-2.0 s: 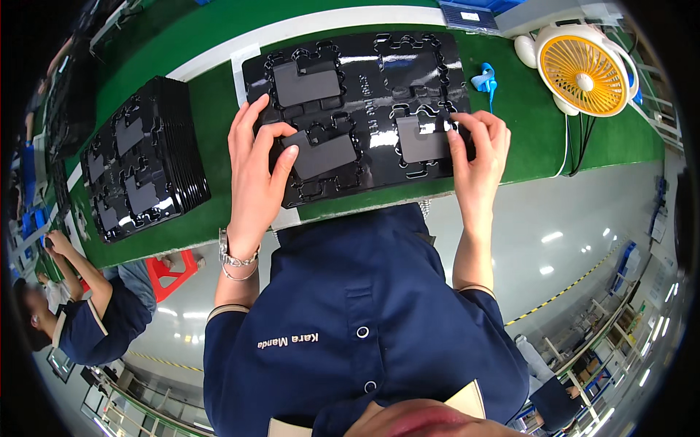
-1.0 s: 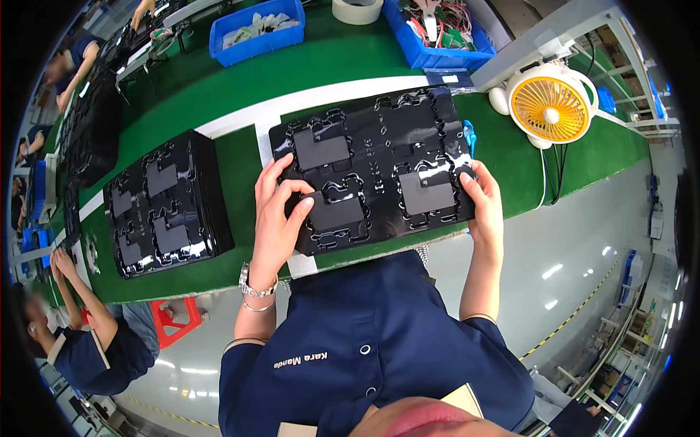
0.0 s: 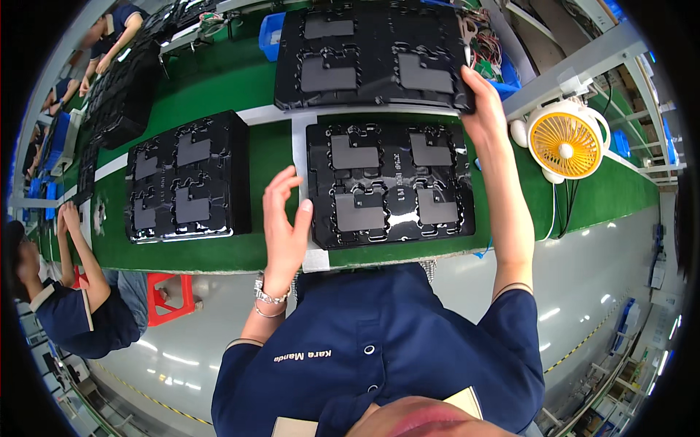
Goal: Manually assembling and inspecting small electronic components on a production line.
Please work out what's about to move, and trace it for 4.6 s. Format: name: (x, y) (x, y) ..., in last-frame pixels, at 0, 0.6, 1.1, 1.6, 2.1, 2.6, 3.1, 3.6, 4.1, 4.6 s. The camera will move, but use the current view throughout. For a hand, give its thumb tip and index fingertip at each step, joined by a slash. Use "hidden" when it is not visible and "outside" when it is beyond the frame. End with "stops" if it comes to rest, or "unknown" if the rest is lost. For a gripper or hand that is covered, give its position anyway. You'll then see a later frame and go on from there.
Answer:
black plastic tray: (374, 55) (323, 28) (319, 44) (319, 44) hidden hidden hidden hidden hidden hidden
gray L-shaped battery: (424, 76) (358, 34) (351, 35) hidden hidden hidden hidden hidden hidden hidden
gray L-shaped battery: (327, 75) (291, 40) (283, 40) hidden hidden hidden hidden hidden hidden hidden
gray L-shaped battery: (353, 155) (353, 155) (352, 154) (353, 171) (351, 193) (352, 200) stops
left hand: (305, 202)/(297, 178) (317, 225)/(313, 206) (310, 195)/(306, 173) (345, 181)/(335, 155) (359, 198)/(351, 188) (360, 205)/(350, 194) (361, 204)/(351, 196) (358, 206)/(350, 198) (361, 208)/(351, 199) (362, 202)/(351, 198)
right hand: (462, 68)/(452, 63) (382, 22)/(382, 26) (379, 166)/(382, 147) (376, 186)/(385, 175) (371, 189)/(371, 186) (371, 194)/(373, 192) (368, 195)/(370, 193) stops

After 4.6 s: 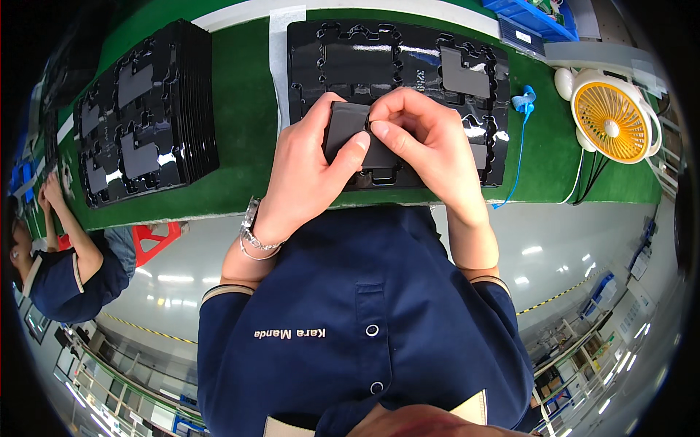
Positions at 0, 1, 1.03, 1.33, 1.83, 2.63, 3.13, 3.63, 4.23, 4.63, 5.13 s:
gray L-shaped battery: (354, 137) (349, 101) (349, 94) (355, 63) stops
gray L-shaped battery: (463, 76) (460, 75) (460, 74) (469, 78) (380, 114) (369, 126) (370, 127) (366, 130) (373, 127) (468, 81) (460, 76)
left hand: (365, 134)/(350, 126) (346, 91)/(334, 81) (345, 84)/(333, 73) (343, 52)/(335, 29) (398, 120)/(384, 98) (383, 137)/(355, 98) (380, 137)/(363, 103) (379, 127)/(365, 117) (383, 125)/(371, 117) (345, 149)/(328, 113) (341, 162)/(332, 119)
right hand: (374, 129)/(373, 124) (480, 85)/(488, 68) (481, 88)/(489, 71) (484, 90)/(493, 80) (411, 131)/(415, 119) (396, 122)/(398, 119) (397, 124)/(397, 122) (384, 123)/(385, 121) (393, 123)/(388, 116) (488, 82)/(485, 76) (477, 88)/(492, 72)

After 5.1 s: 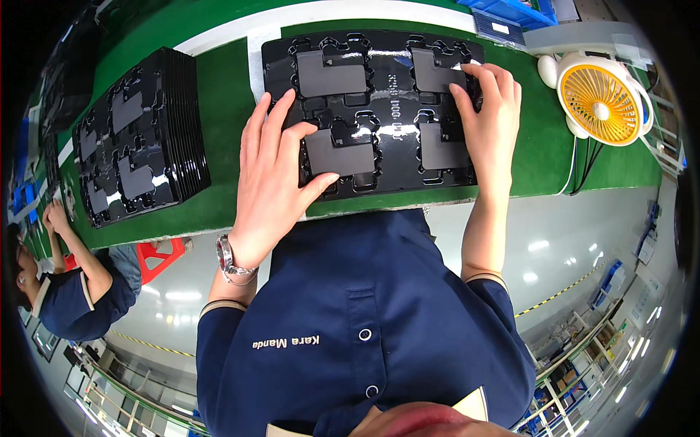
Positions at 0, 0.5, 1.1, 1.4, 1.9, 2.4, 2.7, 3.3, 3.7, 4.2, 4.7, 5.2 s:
gray L-shaped battery: (443, 151) (443, 151) (443, 151) (443, 151) (443, 151) (443, 151) (443, 151) (443, 151) (443, 151) (452, 153) (338, 153) (333, 155)
left hand: (325, 171)/(311, 131) (332, 152)/(321, 137) (348, 158)/(330, 137) (349, 158)/(329, 136) (351, 155)/(331, 138) (347, 153)/(329, 141) (349, 158)/(333, 144) (343, 157)/(326, 143) (343, 155)/(333, 145) (316, 144)/(311, 123) (357, 149)/(340, 139) (355, 158)/(337, 134)
right hand: (456, 86)/(469, 67) (359, 160)/(362, 147) (351, 147)/(353, 140) (355, 147)/(361, 142) (356, 147)/(361, 143) (354, 148)/(354, 143) (355, 149)/(357, 146) (348, 151)/(345, 149) (372, 144)/(364, 141) (468, 160)/(476, 146) (377, 146)/(379, 138) (363, 146)/(365, 140)

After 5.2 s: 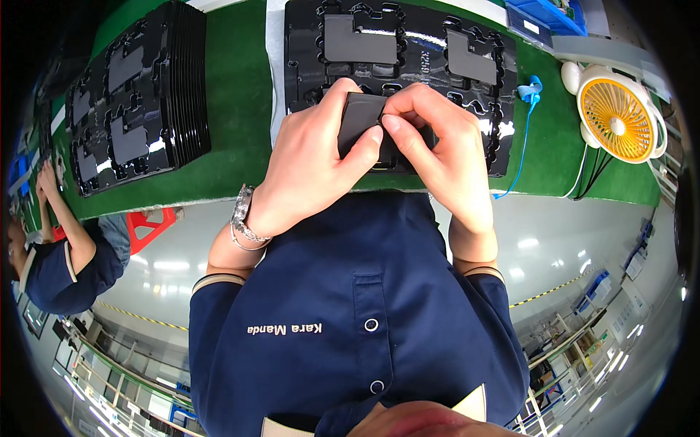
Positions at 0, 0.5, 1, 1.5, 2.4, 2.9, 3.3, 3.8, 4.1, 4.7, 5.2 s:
black plastic tray: (402, 83) (402, 83) (402, 83) (402, 83) (402, 83) (402, 83) (404, 64) (170, 52) (137, 92) (140, 89) (144, 89)
gray L-shaped battery: (358, 45) (358, 45) (358, 45) (358, 45) (358, 45) (358, 45) (375, 25) (91, 71) (90, 102) (89, 99) (94, 95)
gray L-shaped battery: (469, 61) (469, 61) (469, 61) (469, 61) (469, 61) (469, 61) (480, 60) outside (145, 44) (142, 51) (149, 53)
gray L-shaped battery: hidden hidden hidden hidden (349, 119) (347, 130) (368, 119) (131, 135) (106, 152) stops
gray L-shaped battery: (362, 126) (364, 125) (365, 125) (371, 131) (457, 135) (481, 144) (390, 99) (228, 62) (160, 107) (149, 113) (153, 118)
left hand: (378, 132)/(360, 105) (380, 136)/(362, 110) (379, 125)/(362, 113) (378, 127)/(364, 118) (293, 108)/(277, 72) (302, 111)/(275, 71) (319, 108)/(275, 52) (85, 169)/(83, 142) (78, 171)/(79, 155) (77, 162)/(77, 157) (78, 158)/(78, 153)
right hand: (389, 121)/(391, 115) (391, 123)/(397, 121) (388, 118)/(388, 114) (388, 118)/(383, 120) (475, 133)/(484, 121) (389, 139)/(393, 109) (410, 155)/(420, 123) (447, 143)/(450, 128) (426, 126)/(425, 112) (415, 121)/(411, 112) (413, 122)/(407, 113)

